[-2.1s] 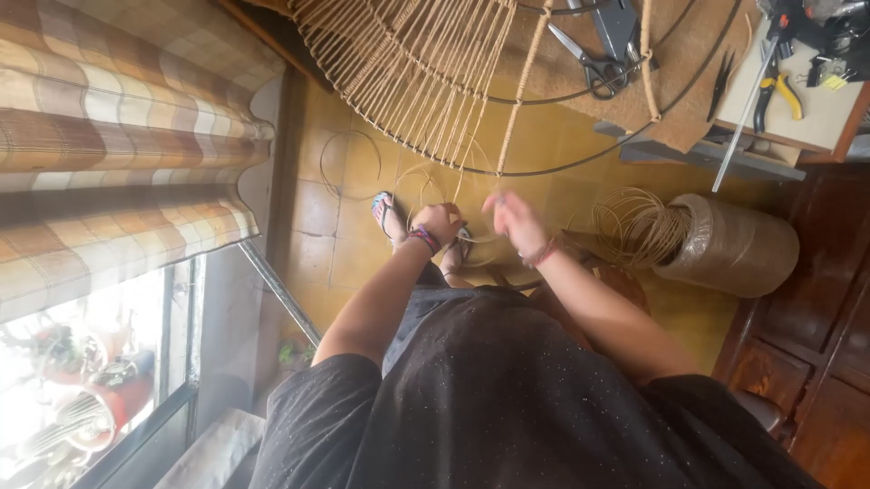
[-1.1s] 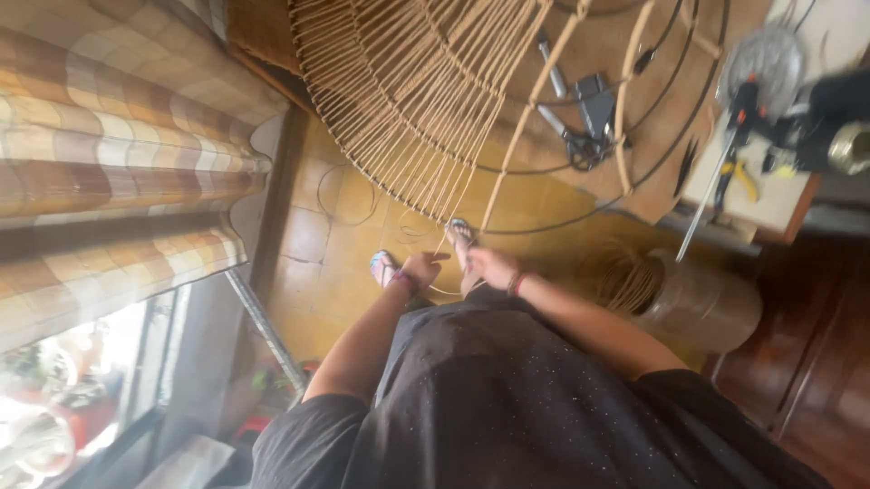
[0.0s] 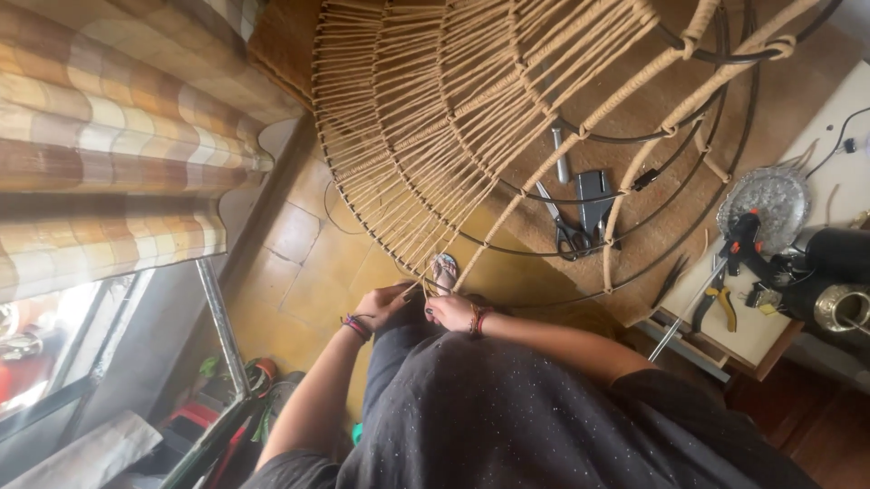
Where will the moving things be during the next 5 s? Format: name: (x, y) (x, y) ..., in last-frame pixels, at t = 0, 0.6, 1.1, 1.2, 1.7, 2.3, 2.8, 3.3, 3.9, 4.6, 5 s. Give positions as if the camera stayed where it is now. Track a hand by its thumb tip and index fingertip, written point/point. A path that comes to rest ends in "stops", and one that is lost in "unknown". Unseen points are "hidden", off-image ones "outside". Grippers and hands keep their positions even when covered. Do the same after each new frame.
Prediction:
long tan weaving cord: (421, 283) (420, 295) (417, 305) (419, 296) (427, 305) (419, 307) (426, 301) (424, 288) (419, 310) (408, 312) (435, 263)
left hand: (411, 294)/(417, 287) (421, 309)/(405, 328) (426, 294)/(418, 301) (418, 291)/(415, 308) (428, 309)/(413, 305) (417, 294)/(417, 280) (420, 288)/(415, 300) (417, 294)/(418, 309) (420, 298)/(418, 308) (415, 291)/(421, 290) (446, 233)/(446, 235)
right hand: (430, 307)/(428, 316) (431, 311)/(424, 306) (426, 325)/(422, 329) (432, 326)/(432, 328) (434, 328)/(431, 309) (446, 320)/(434, 316) (432, 326)/(433, 329) (443, 305)/(440, 290) (430, 323)/(428, 318) (430, 332)/(422, 320) (477, 260)/(474, 258)

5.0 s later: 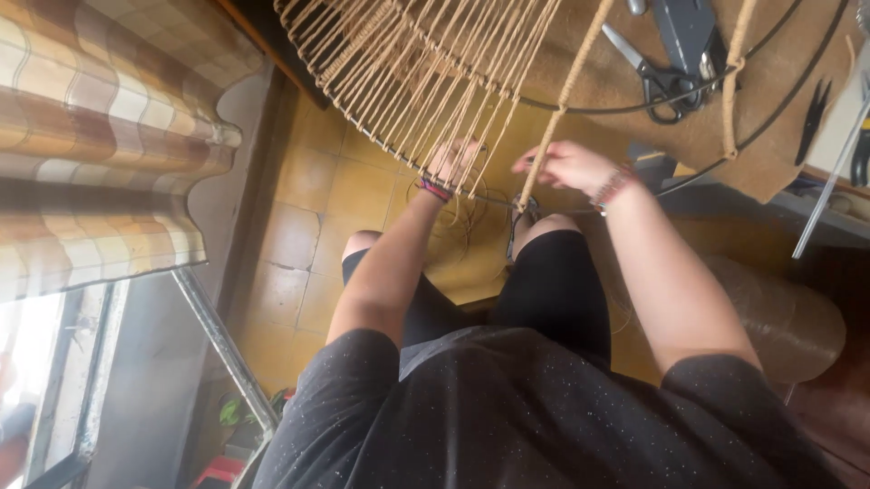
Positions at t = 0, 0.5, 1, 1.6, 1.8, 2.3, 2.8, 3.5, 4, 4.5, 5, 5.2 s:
long tan weaving cord: (470, 197) (503, 144) (475, 171) (517, 120) (488, 233) (495, 264) (492, 227) (469, 241) (485, 237) (479, 244) (475, 240) (485, 241)
left hand: (476, 151)/(476, 156) (494, 238)/(483, 235) (525, 55)/(513, 63) (527, 106)/(519, 121) (488, 236)/(482, 249) (462, 226)/(464, 224) (479, 222)/(468, 216) (479, 223)/(482, 235) (477, 230)/(470, 224) (470, 224)/(463, 219) (474, 223)/(482, 223) (478, 229)/(473, 225)
right hand: (534, 160)/(527, 161) (541, 59)/(539, 65) (539, 31)/(534, 39) (519, 197)/(527, 197) (524, 197)/(534, 201) (596, 193)/(559, 176) (521, 228)/(509, 208) (491, 287)/(484, 282) (514, 241)/(500, 226) (524, 236)/(504, 215) (491, 274)/(487, 276) (493, 256)/(479, 232)

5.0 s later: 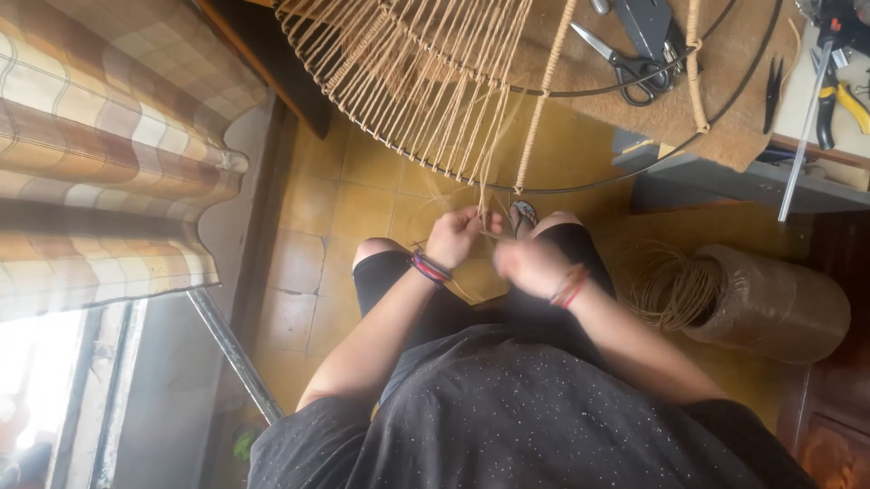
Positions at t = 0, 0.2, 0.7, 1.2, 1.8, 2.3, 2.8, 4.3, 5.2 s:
long tan weaving cord: (488, 232) (497, 232) (495, 229) (488, 236) (493, 234) (495, 235) (488, 242) (489, 277) (493, 177)
left hand: (485, 218)/(492, 217) (490, 223)/(484, 219) (484, 223)/(476, 219) (485, 219)/(488, 220) (492, 221)/(487, 226) (481, 222)/(471, 218) (479, 225)/(478, 223) (473, 203)/(484, 188) (526, 145)/(526, 151)
right hand: (507, 262)/(503, 264) (507, 244)/(491, 223) (527, 222)/(511, 209) (510, 268)/(507, 277) (506, 257)/(494, 240) (526, 225)/(513, 205) (524, 243)/(515, 254) (533, 214)/(514, 203) (512, 205)/(496, 169)

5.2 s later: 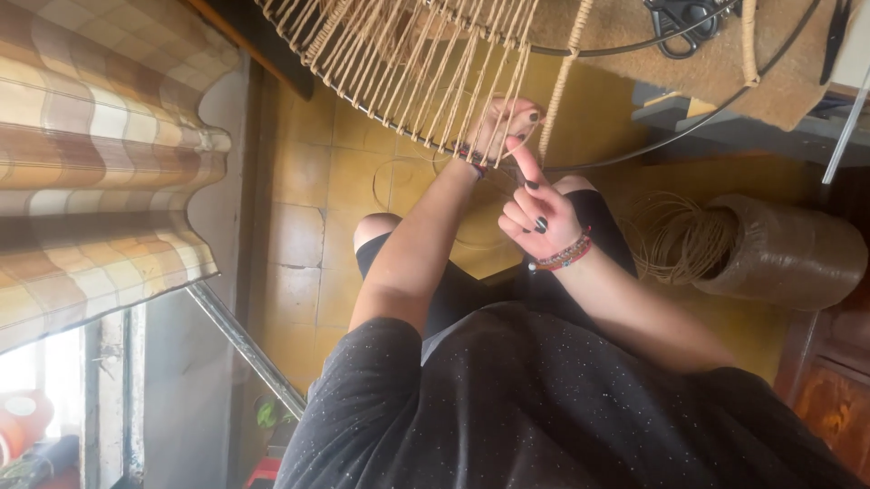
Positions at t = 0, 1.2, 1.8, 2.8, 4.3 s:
long tan weaving cord: (506, 152) (489, 191) (497, 217) (497, 233) (504, 240)
left hand: (540, 110)/(540, 116) (489, 190)/(491, 210) (500, 208)/(483, 215) (486, 208)/(471, 212) (489, 216)/(471, 218)
right hand: (530, 188)/(512, 148) (514, 230)/(508, 225) (515, 228)/(505, 211) (533, 210)/(520, 213) (536, 214)/(512, 200)

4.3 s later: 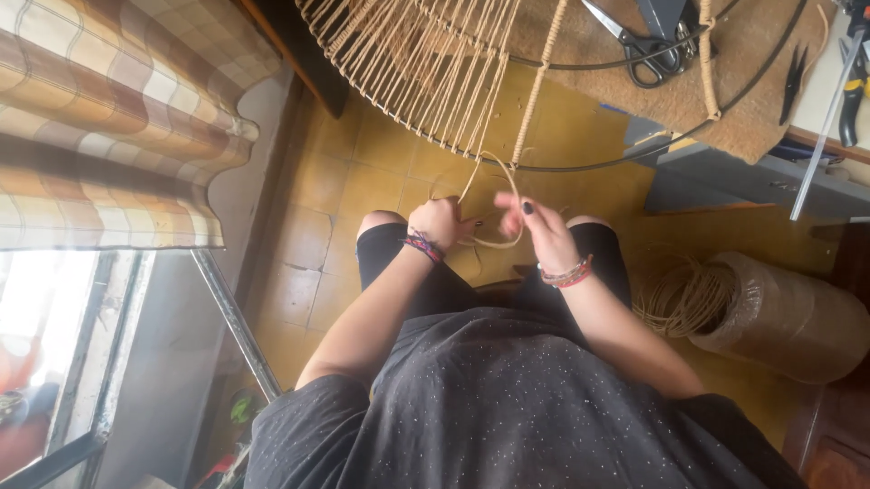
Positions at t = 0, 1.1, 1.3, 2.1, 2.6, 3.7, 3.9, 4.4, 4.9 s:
long tan weaving cord: (489, 243) (490, 237) (488, 236) (468, 220) (476, 217) (522, 38) (517, 24) (516, 75) (504, 183)
left hand: (479, 221)/(463, 223) (482, 224)/(467, 232) (476, 222)/(466, 230) (475, 219)/(462, 217) (467, 210)/(470, 205) (509, 121)/(505, 117) (501, 45)/(496, 57) (504, 86)/(502, 103) (468, 210)/(478, 220)
right hand: (519, 217)/(498, 204) (514, 231)/(497, 223) (506, 256)/(501, 262) (517, 242)/(505, 245) (516, 244)/(501, 237) (545, 18)/(540, 21) (534, 10)/(521, 12) (518, 170)/(527, 166) (577, 102)/(553, 98)

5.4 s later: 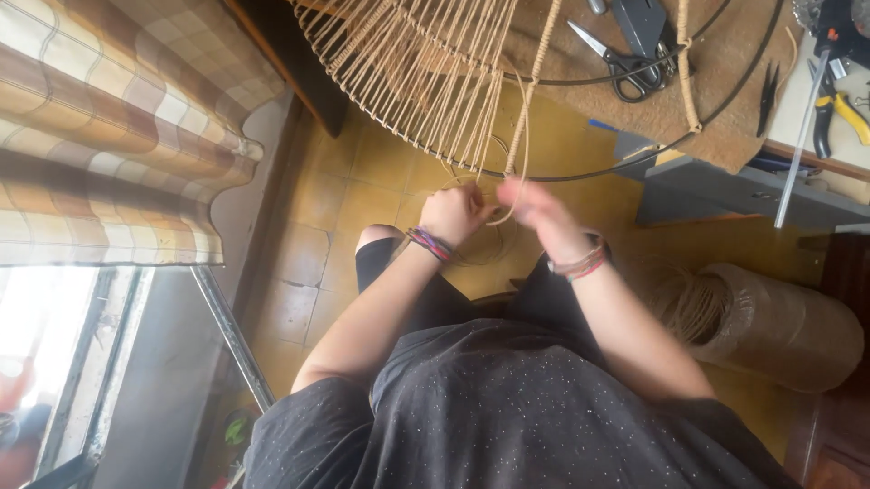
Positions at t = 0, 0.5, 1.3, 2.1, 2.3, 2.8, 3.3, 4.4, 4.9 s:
long tan weaving cord: (493, 221) (508, 230) (504, 236) (497, 225) (506, 222) (479, 201) (506, 214) (504, 215) (491, 215)
left hand: (495, 207)/(480, 205) (484, 214)/(475, 201) (487, 217)/(477, 201) (486, 211)/(479, 206) (499, 211)/(489, 217) (485, 220)/(476, 203) (487, 214)/(478, 210) (491, 203)/(504, 215) (488, 198)/(488, 210)
right hand: (520, 223)/(505, 208) (537, 200)/(522, 199) (547, 198)/(523, 189) (534, 217)/(517, 220) (512, 257)/(510, 266) (544, 199)/(520, 185) (547, 150)/(528, 143) (508, 276)/(503, 281) (512, 255)/(505, 253)

